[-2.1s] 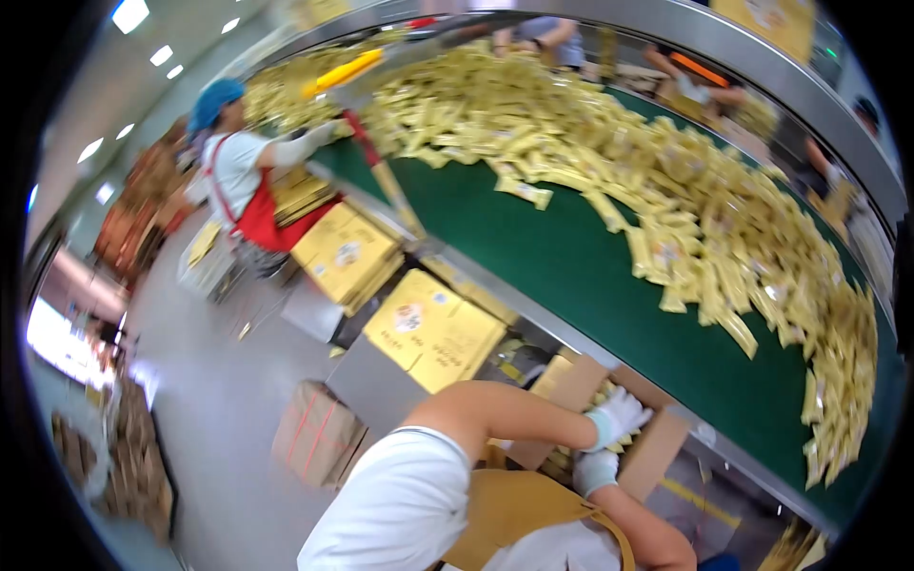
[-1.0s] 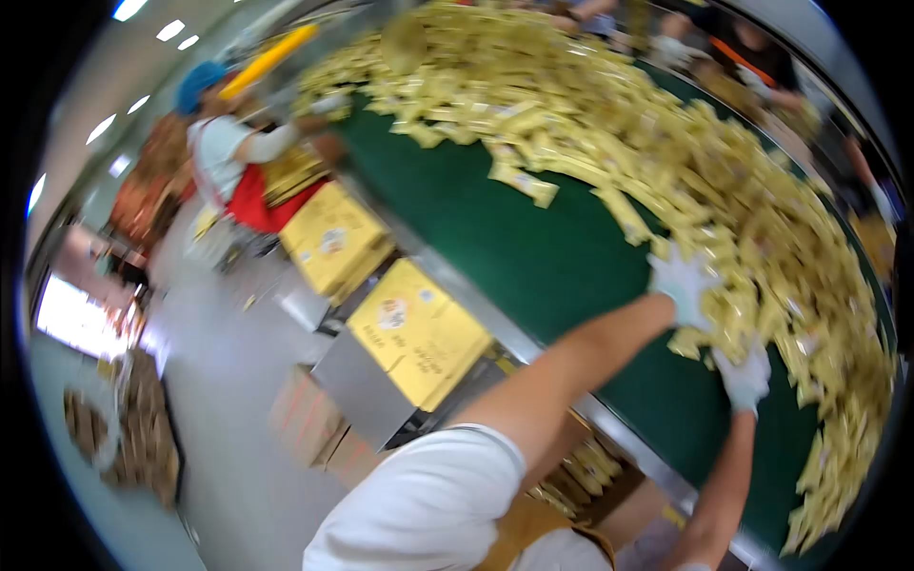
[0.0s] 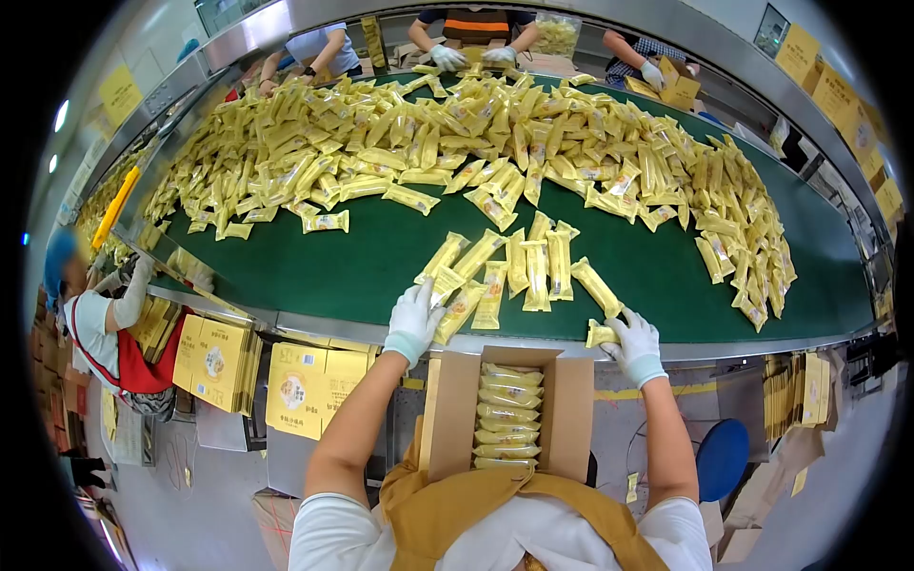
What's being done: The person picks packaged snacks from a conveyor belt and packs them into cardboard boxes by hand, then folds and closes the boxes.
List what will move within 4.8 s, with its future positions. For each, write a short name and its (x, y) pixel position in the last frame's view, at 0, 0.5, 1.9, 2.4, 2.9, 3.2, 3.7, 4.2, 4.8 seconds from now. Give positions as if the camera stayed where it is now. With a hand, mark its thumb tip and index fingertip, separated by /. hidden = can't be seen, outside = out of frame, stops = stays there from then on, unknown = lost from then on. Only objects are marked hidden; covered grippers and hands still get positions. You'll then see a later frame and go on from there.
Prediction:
bunch of yellow snack packets: (454, 288) (469, 291) (444, 274) (444, 289) (418, 233) (431, 256) (429, 265) (398, 344) (529, 391)
bunch of yellow snack packets: (600, 307) (588, 277) (597, 300) (573, 294) (520, 268) (556, 283) (575, 300) (549, 399) (491, 452)
left hand: (443, 310)/(434, 278) (471, 323)/(449, 303) (453, 303)/(428, 255) (451, 317)/(427, 269) (431, 258)/(404, 229) (437, 288)/(414, 239) (438, 294)/(410, 234) (370, 350)/(409, 300) (521, 438)/(529, 347)
right hand: (602, 347)/(609, 321) (588, 301)/(608, 285) (592, 332)/(617, 296) (574, 328)/(583, 281) (501, 280)/(531, 261) (556, 320)/(570, 278) (570, 332)/(593, 270) (553, 430)/(556, 351) (498, 471)/(484, 420)

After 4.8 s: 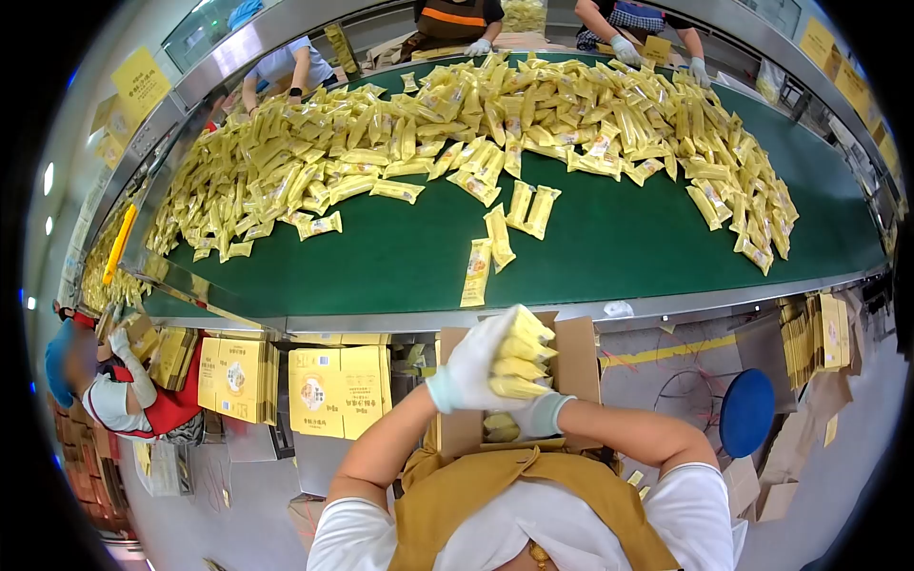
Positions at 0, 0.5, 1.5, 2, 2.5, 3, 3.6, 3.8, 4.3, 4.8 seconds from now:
bunch of yellow snack packets: (503, 424) (502, 430) (520, 407) stops
bunch of yellow snack packets: (521, 220) (521, 220) (552, 233) (594, 272) (574, 264) (490, 285) (549, 267) (532, 235) (533, 257) (535, 258)
left hand: (521, 402)/(516, 310) (523, 379)/(535, 330) (517, 263)/(514, 237) (438, 278)/(422, 256) (411, 283)/(399, 273) stops
right hand: (512, 443)/(492, 392) (514, 447)/(511, 409) (553, 258)/(546, 243) (617, 279)/(624, 250) (578, 290)/(593, 272) (499, 276)/(493, 270) (553, 294)/(560, 246) (539, 266)/(550, 225) (540, 287)/(539, 238) (534, 296)/(543, 220)

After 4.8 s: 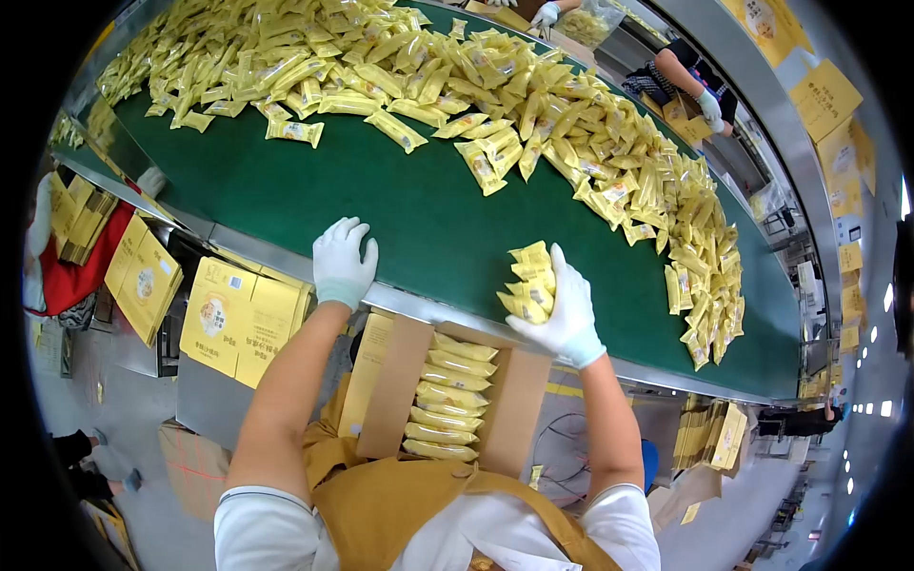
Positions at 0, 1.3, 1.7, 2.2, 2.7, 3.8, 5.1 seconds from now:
yellow cardboard box: (450, 397) (443, 395) (444, 416) (496, 326) (615, 126) outside hidden
bunch of yellow snack packets: (530, 283) (485, 408) (485, 408) hidden hidden hidden hidden
heap of yellow snack packets: hidden hidden hidden hidden hidden (648, 199) (670, 271)
left hand: (370, 241)/(364, 226) (367, 245)/(362, 232) (366, 247)/(361, 233) (428, 398)/(420, 346) (588, 133)/(569, 87) (419, 336)/(428, 324) (559, 348)/(575, 322)
right hand: (512, 320)/(556, 248) (489, 350)/(508, 333) (500, 381)/(506, 380) (584, 335)/(582, 345) (764, 251)/(745, 221) (599, 354)/(592, 349) (706, 274)/(698, 267)

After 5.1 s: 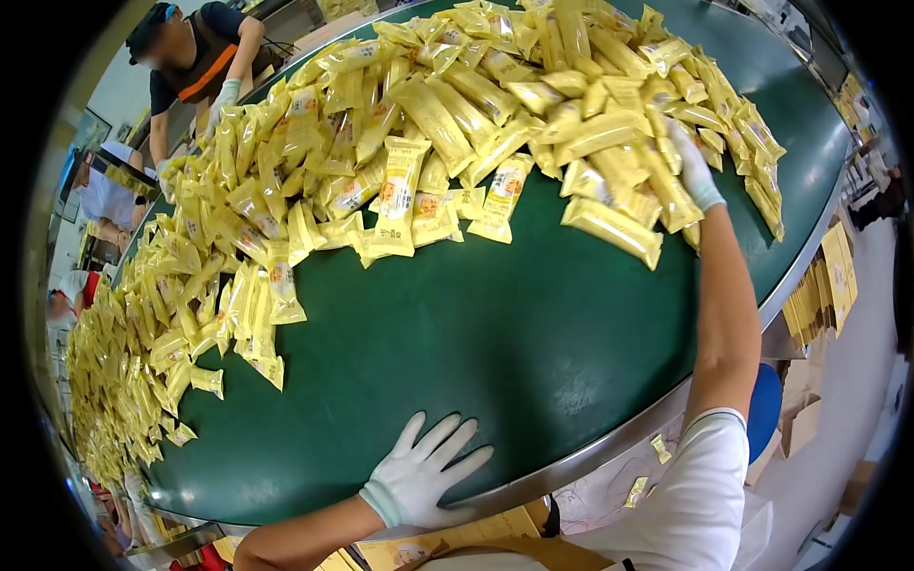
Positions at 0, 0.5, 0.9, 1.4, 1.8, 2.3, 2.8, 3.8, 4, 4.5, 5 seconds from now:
heap of yellow snack packets: (621, 164) (390, 221) (270, 372) (299, 342) (270, 377) (284, 431) stops
stack of flat yellow cartons: (294, 551) (294, 551) (294, 551) (294, 551) (294, 551) (294, 551) (294, 551) (299, 539) (300, 555) outside outside
left hand: (474, 511)/(484, 455) (478, 509)/(490, 449) (475, 505)/(488, 451) (470, 506)/(482, 451) (465, 508)/(471, 453) (471, 486)/(472, 450) (354, 566)/(339, 556) (309, 558)/(313, 548) outside/(314, 563) outside outside/(326, 565)
right hand: (674, 126)/(655, 119) (430, 192)/(434, 165) (298, 352)/(297, 303) (357, 188)/(376, 161) (263, 293)/(264, 256) (319, 391)/(321, 357) (539, 512)/(537, 495) (491, 498)/(495, 487) (494, 499)/(497, 487) outside outside/(479, 565)

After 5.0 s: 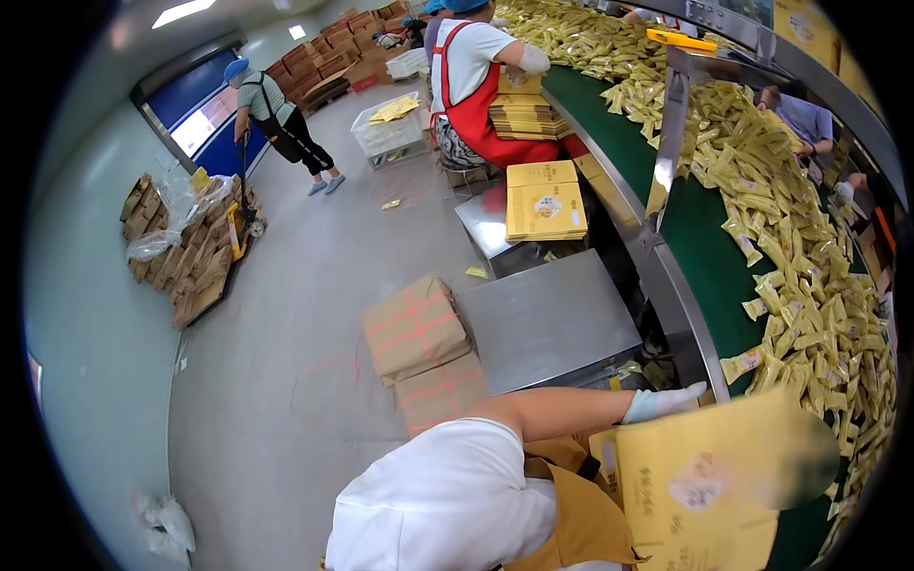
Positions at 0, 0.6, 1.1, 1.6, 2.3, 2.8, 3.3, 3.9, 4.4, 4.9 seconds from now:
stack of flat yellow cartons: (707, 485) (662, 491) (663, 498) (670, 492) (660, 495) (669, 495) (681, 497) (686, 434) stops
yellow cardboard box: hidden hidden hidden hidden (667, 495) (680, 497) (702, 496) (740, 563) (734, 560) (712, 512)
left hand: (702, 394)/(713, 417) (676, 440)/(678, 424) (700, 436)/(679, 421) (700, 433)/(673, 417) (705, 421)/(693, 407) (694, 419)/(694, 393) (692, 419)/(700, 399) (700, 511)/(671, 540) (666, 524)/(672, 530) (686, 512)/(686, 493)
right hand: (719, 570)/(726, 545) (687, 558)/(686, 548) (709, 550)/(708, 540) (710, 549)/(698, 538) (720, 536)/(696, 537) (715, 540)/(711, 551) (707, 560)/(718, 556) outside outside (697, 549)/(710, 556)

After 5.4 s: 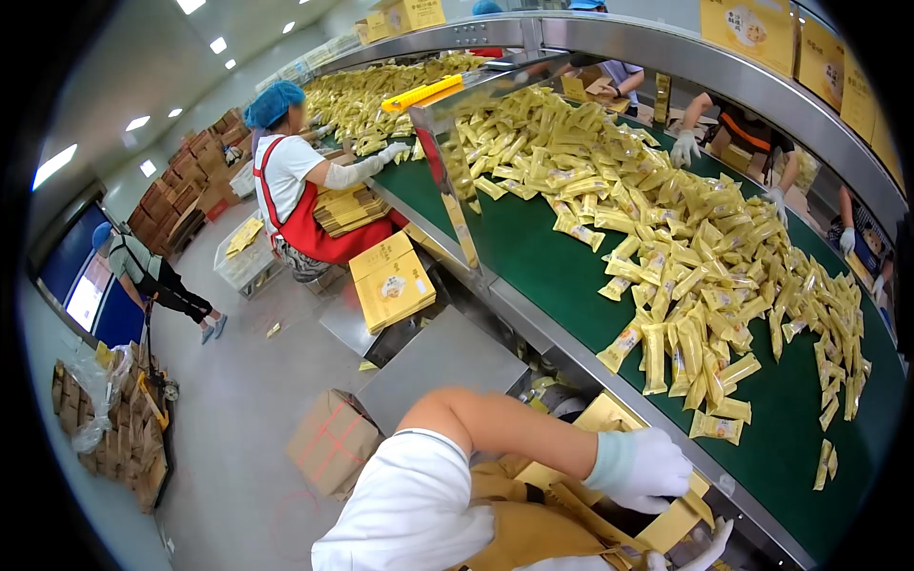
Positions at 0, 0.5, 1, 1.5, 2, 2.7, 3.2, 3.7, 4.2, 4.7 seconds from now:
heap of yellow snack packets: (688, 335) (688, 335) (688, 335) (688, 335) (688, 335) (723, 338) (737, 334) stops
yellow cardboard box: (643, 507) (647, 507) (667, 512) (645, 495) (636, 484) stops
bunch of yellow snack packets: hidden hidden hidden hidden hidden (674, 330) (662, 326) (654, 331) (687, 325) (658, 357)
bunch of yellow snack packets: hidden hidden hidden hidden (733, 412) (736, 413) (741, 431) (756, 447) (735, 426) (714, 443)
left hand: (657, 504)/(668, 488) (605, 538)/(687, 504) (652, 472)/(674, 447) (623, 467)/(619, 453) (610, 453)/(611, 443) (693, 377)/(711, 336) (664, 376)/(689, 359) (646, 356)/(649, 323) (679, 345)/(681, 311) (646, 378)/(647, 341)
right hand: (655, 552)/(724, 518) (685, 528)/(707, 500) (705, 536)/(716, 519) (669, 503)/(720, 475) (668, 511)/(694, 496) (711, 399)/(735, 363) (730, 431)/(769, 417) (750, 460)/(764, 448) (731, 442)/(745, 425) (723, 465)/(728, 446)

